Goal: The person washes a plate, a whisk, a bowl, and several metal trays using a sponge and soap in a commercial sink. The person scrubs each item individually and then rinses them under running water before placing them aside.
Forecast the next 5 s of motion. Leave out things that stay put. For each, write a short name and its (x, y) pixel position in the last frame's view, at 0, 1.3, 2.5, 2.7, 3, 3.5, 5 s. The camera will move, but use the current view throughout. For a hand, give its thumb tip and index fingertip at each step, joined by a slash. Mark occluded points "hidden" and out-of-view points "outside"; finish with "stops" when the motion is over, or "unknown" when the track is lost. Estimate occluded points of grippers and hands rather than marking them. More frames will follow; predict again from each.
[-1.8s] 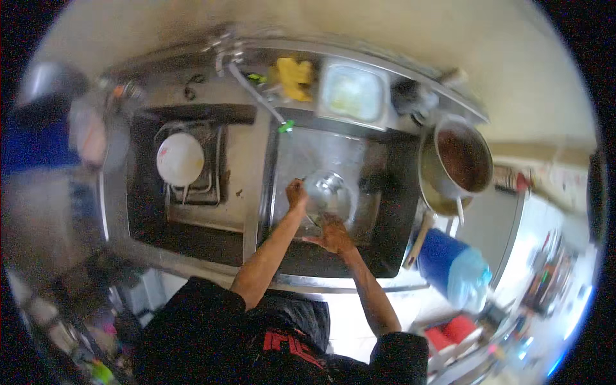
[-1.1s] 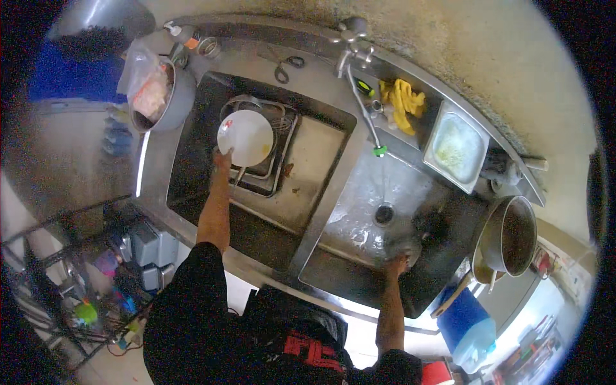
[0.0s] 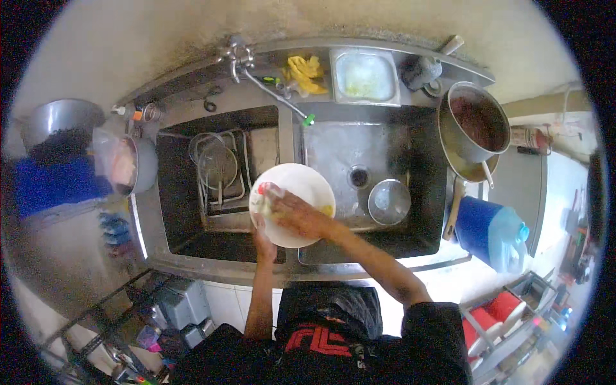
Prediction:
white plate with flower print: (292, 205) (305, 211) (330, 221) (332, 217) (328, 189) (336, 170) (347, 179)
yellow-green sponge: (271, 202) (297, 192) (360, 174) (354, 192) (352, 212) hidden (328, 178)
left hand: (258, 215)/(262, 205) (270, 217)/(273, 208) (301, 215)/(306, 211) (331, 220)/(333, 216) (327, 208)/(337, 200) (325, 184)/(316, 181) (218, 209)/(215, 208)
right hand: (282, 219)/(271, 204) (300, 213)/(297, 189) (368, 182)/(346, 179) (348, 206)/(344, 196) (350, 224)/(349, 199) (365, 189)/(354, 182) (331, 178)/(339, 166)

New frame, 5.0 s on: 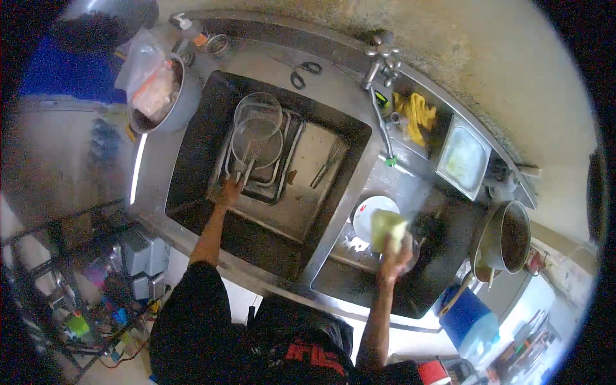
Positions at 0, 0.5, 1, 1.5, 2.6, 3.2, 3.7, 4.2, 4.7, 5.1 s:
yellow-green sponge: (387, 231) (329, 246) (366, 287) (379, 295) (376, 268) (384, 259) (396, 264) (442, 256) (414, 238) (430, 241)
wire spider skimmer: (258, 116) (332, 171) (381, 223) (409, 231) (418, 235) (423, 227) (429, 249) (429, 274) (422, 249) (419, 242)
left hand: (235, 182)/(230, 178) (326, 241)/(323, 226) (367, 279)/(367, 261) (383, 279)/(388, 265) (370, 290)/(361, 277) (370, 283)/(364, 270) (410, 263)/(398, 238) (422, 263)/(427, 249) (398, 245)/(400, 232) (389, 236)/(388, 220)
right hand: (393, 235)/(402, 225) (329, 270)/(332, 250) (367, 299)/(363, 288) (374, 310)/(376, 296) (380, 265)/(378, 260) (387, 254)/(387, 245) (390, 264)/(396, 256) (429, 267)/(450, 255) (411, 256)/(416, 245) (407, 255)/(413, 238)

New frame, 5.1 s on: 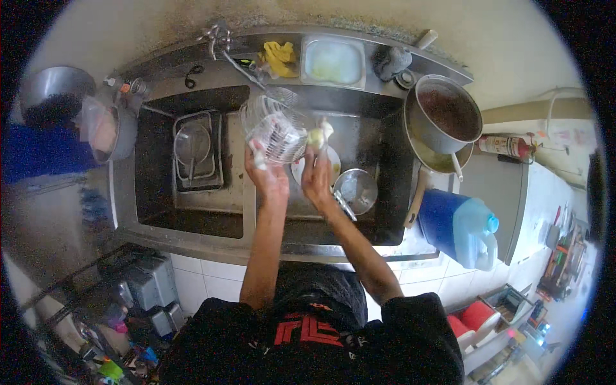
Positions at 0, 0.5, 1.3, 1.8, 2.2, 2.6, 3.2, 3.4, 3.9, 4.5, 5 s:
yellow-green sponge: (318, 137) (308, 127) (302, 142) (318, 172) (293, 198) (287, 192) (272, 187) (262, 169) (278, 174) (316, 172) (338, 171)
wire spider skimmer: (274, 130) (268, 136) (277, 150) (287, 151) (287, 174) (294, 173) (287, 169) (289, 172) (301, 163) (319, 163) (314, 164)
left hand: (256, 141)/(257, 133) (251, 162)/(257, 162) (247, 158)/(252, 159) (250, 150)/(266, 136) (264, 178)/(255, 160) (266, 180)/(264, 161) (260, 175)/(256, 161) (262, 187)/(254, 169) (275, 167)/(272, 152) (302, 166)/(304, 148) (232, 160)/(220, 153)
right hand: (301, 159)/(298, 142) (307, 129)/(295, 136) (308, 154)/(300, 145) (311, 190)/(313, 168) (307, 210)/(301, 196) (299, 196)/(298, 192) (282, 194)/(281, 188) (271, 162)/(267, 161) (293, 177)/(291, 169) (321, 190)/(319, 184) (340, 170)/(349, 170)

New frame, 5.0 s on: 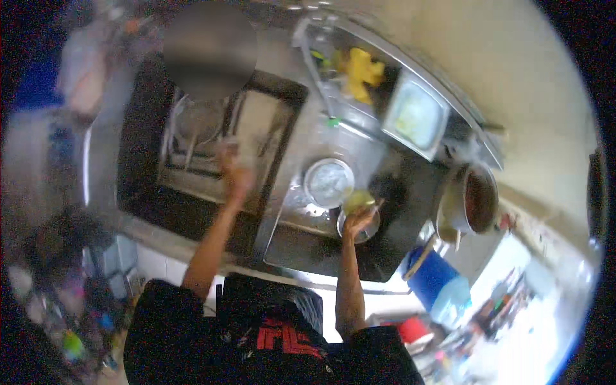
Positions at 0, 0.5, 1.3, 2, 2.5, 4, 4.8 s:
yellow-green sponge: (357, 202) (421, 113) (328, 216) (327, 223) (362, 202) (346, 231) (348, 204)
metal whisk: (194, 138) (196, 125) (323, 191) (327, 230) (327, 225) (324, 195) (359, 220)
left hand: (251, 158)/(237, 143) (198, 144)/(189, 131) (318, 206)/(327, 185) (336, 249)/(337, 225) (329, 258)/(328, 240) (330, 210)/(338, 216) (340, 223)/(347, 213)
right hand: (360, 203)/(367, 204) (419, 118)/(430, 102) (323, 243)/(326, 224) (348, 218)/(349, 206) (355, 212)/(355, 197) (342, 238)/(347, 228) (345, 210)/(347, 205)

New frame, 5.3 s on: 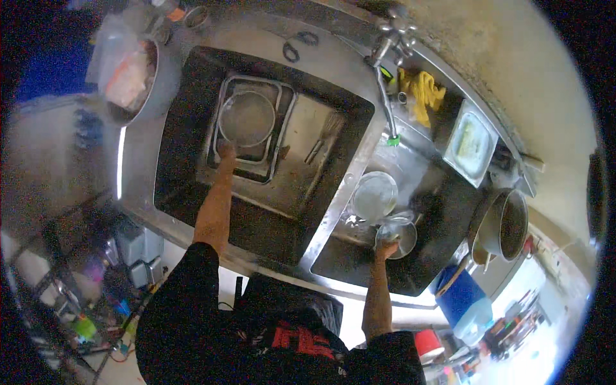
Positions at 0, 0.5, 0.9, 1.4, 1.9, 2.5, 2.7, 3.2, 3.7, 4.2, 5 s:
yellow-green sponge: (389, 234) (398, 211) (408, 238) (470, 134) (396, 210) (380, 214) (385, 220) (376, 242) (385, 240) (409, 228) (392, 246)
large steel mixing bowl: (247, 118) (208, 151) (366, 233) (371, 226) (388, 213) (389, 222) (392, 228) (398, 239) (401, 239) (402, 236) (415, 246)
left hand: (232, 139)/(229, 135) (219, 157)/(214, 148) (342, 217)/(333, 207) (349, 213)/(354, 203) (363, 210)/(365, 200) (360, 216)/(365, 211) (364, 224)/(369, 214) (378, 233)/(383, 234) (375, 244)/(373, 247) (367, 240)/(367, 243) (384, 249)/(384, 258)
right hand: (383, 231)/(397, 233) (392, 211)/(406, 206) (418, 235)/(412, 230) (468, 141)/(475, 130) (393, 219)/(411, 208) (382, 224)/(390, 212) (381, 230)/(389, 219) (378, 245)/(383, 230) (384, 243)/(391, 231) (410, 228)/(423, 222) (407, 248)/(411, 250)

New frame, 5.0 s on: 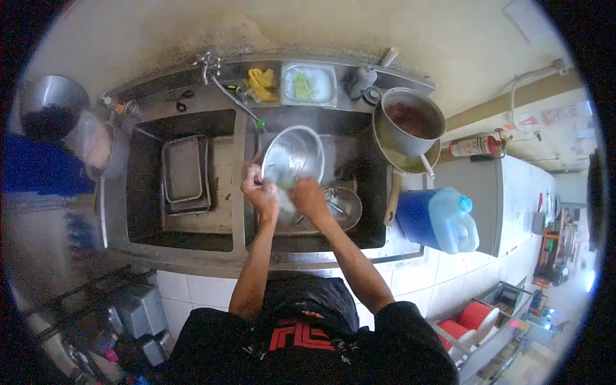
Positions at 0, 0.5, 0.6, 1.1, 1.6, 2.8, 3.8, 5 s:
yellow-green sponge: (285, 185) (280, 168) (264, 181) (272, 194) (297, 170) hidden (269, 200) (244, 182)
large steel mixing bowl: (293, 167) (302, 170) (290, 170) (267, 170) (274, 169) (260, 203) (227, 158) (242, 165)
left hand: (260, 178)/(259, 182) (265, 181)/(267, 175) (257, 182)/(256, 176) (242, 190)/(234, 181) (248, 193)/(241, 198) (235, 186)/(234, 181) (209, 166)/(204, 158) (216, 178)/(214, 173)
right hand: (301, 181)/(307, 182) (283, 165)/(280, 152) (273, 175)/(265, 163) (278, 203)/(274, 189) (304, 164)/(318, 149) (283, 189)/(284, 174) (277, 197)/(277, 194) (247, 193)/(250, 184)

